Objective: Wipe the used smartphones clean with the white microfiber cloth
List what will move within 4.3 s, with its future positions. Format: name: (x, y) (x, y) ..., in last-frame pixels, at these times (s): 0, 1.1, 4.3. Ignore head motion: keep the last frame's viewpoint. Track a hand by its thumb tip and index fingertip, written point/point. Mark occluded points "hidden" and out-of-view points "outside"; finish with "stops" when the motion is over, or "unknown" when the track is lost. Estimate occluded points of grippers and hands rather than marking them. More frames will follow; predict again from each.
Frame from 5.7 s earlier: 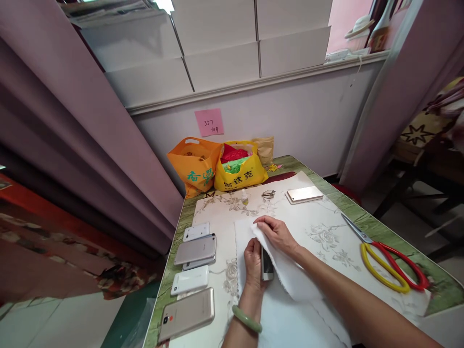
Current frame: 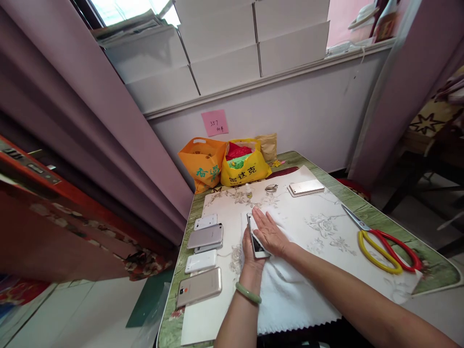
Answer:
gold smartphone with ring holder: (257, 239) hidden (259, 216)
white microfiber cloth: (287, 280) (287, 271) (275, 263)
right hand: (254, 231)/(252, 212) (262, 224)/(259, 221) (258, 235)/(257, 235)

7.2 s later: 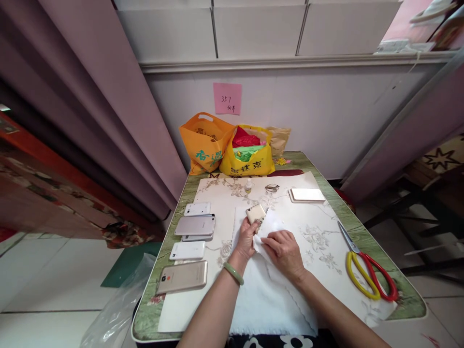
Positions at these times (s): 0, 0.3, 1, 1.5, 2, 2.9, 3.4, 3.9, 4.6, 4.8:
gold smartphone with ring holder: (257, 217) (260, 222) (261, 226) (262, 226) (259, 227) (259, 227) (260, 229) (260, 229) (256, 225) (250, 222)
small clear spray bottle: (248, 187) (248, 187) (248, 187) (248, 187) (248, 187) (277, 206) (277, 228) (276, 228) (278, 230) (274, 237)
left hand: (259, 221)/(256, 216) (255, 218)/(257, 214) (254, 217)/(257, 215) (250, 217)/(253, 214) (249, 215)/(261, 216) (248, 215)/(263, 215) (252, 217)/(264, 218) (252, 217)/(265, 218) (245, 216)/(255, 211) (240, 216)/(247, 208)
right hand: (265, 242)/(261, 240) (265, 232)/(264, 229) (269, 234)/(268, 234) (294, 220)/(289, 220) (278, 204)/(277, 207) (279, 200)/(280, 189) (270, 230)/(273, 216) (271, 230)/(272, 218) (272, 231)/(273, 218) (268, 236)/(266, 222)

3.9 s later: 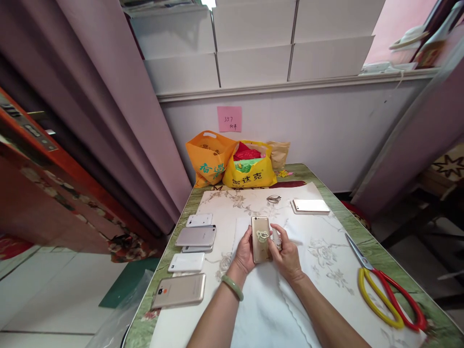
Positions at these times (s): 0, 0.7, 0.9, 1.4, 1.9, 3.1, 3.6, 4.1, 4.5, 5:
gold smartphone with ring holder: (261, 239) (256, 235) (251, 232) (252, 233) (257, 237) (256, 237) (256, 237) (259, 238) (264, 243) (268, 244)
white microfiber cloth: (271, 292) (271, 292) (271, 292) (271, 292) (271, 292) (271, 292) (271, 292) (278, 289) (284, 285) (287, 286)
small clear spray bottle: (276, 237) (277, 239) (274, 246) (270, 250) (278, 239) (258, 200) stops
left hand: (252, 226)/(266, 227) (245, 225)/(256, 220) (240, 225)/(248, 218) (242, 226)/(252, 220) (247, 227)/(259, 224) (246, 227)/(256, 224) (251, 228)/(256, 224) (260, 232)/(258, 226) (271, 245)/(267, 230) (274, 244)/(271, 233)
right hand: (271, 240)/(272, 228) (272, 241)/(274, 228) (268, 246)/(266, 231) (265, 251)/(260, 238) (273, 241)/(274, 228) (257, 204)/(256, 199) (274, 214)/(275, 208) (290, 239)/(290, 236) (283, 223)/(281, 223) (276, 230)/(278, 226)

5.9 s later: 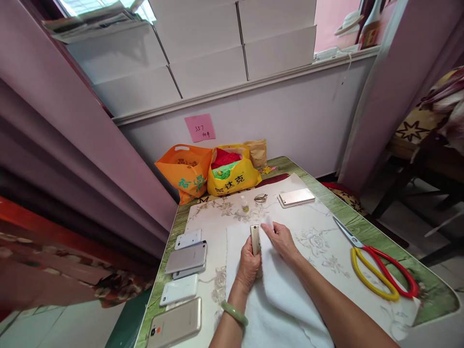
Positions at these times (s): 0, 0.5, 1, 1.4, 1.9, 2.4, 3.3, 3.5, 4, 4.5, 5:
gold smartphone with ring holder: (256, 242) (259, 249) (257, 249) (257, 248) (243, 246) (245, 239) (266, 240) (261, 246) (245, 236) (258, 245) (254, 242)
white microfiber cloth: (280, 288) (279, 289) (278, 292) (278, 291) (273, 295) (272, 293) (277, 293) (277, 297) (274, 300) (280, 298) (275, 294)
left hand: (268, 252)/(264, 234) (268, 253)/(265, 239) (268, 255)/(267, 241) (267, 256)/(266, 245) (246, 241)/(241, 235) (230, 239)/(240, 234) (259, 247)/(265, 248) (261, 245)/(266, 250) (242, 240)/(248, 237) (258, 244)/(262, 248) (251, 241)/(257, 243)
right hand: (264, 225)/(269, 236) (262, 227)/(268, 237) (256, 235)/(267, 236) (260, 230)/(267, 237) (255, 240)/(262, 251) (261, 233)/(264, 243) (274, 221)/(273, 222) (269, 224)/(268, 228) (256, 239)/(259, 248) (268, 226)/(266, 237) (261, 231)/(260, 239)

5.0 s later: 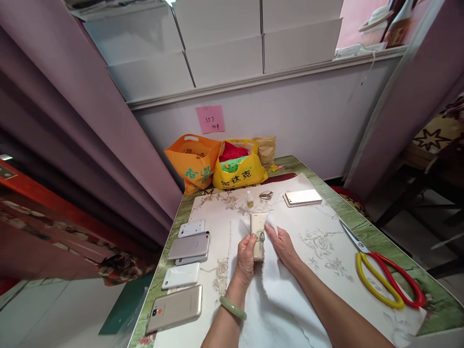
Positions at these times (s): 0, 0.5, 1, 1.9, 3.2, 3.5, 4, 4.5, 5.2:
gold smartphone with ring holder: (258, 236) (251, 230) (249, 231) (267, 239) (259, 234) (256, 238) (253, 243) (253, 245) (260, 249)
white microfiber cloth: (281, 287) (281, 285) (280, 284) (284, 287) (286, 288) (284, 291) (285, 294) (284, 298) (285, 287)
left hand: (256, 235)/(261, 237) (253, 235)/(258, 235) (251, 234)/(257, 235) (270, 243)/(269, 253) (256, 235)/(263, 240) (251, 231)/(260, 232) (253, 235)/(257, 230) (257, 238)/(257, 230) (258, 236)/(262, 233)
right hand: (267, 226)/(264, 234) (269, 226)/(267, 232) (266, 227)/(265, 228) (277, 220)/(276, 224) (269, 226)/(265, 229) (264, 232)/(261, 234) (260, 239)/(260, 241) (260, 238)/(261, 243) (281, 219)/(278, 222)

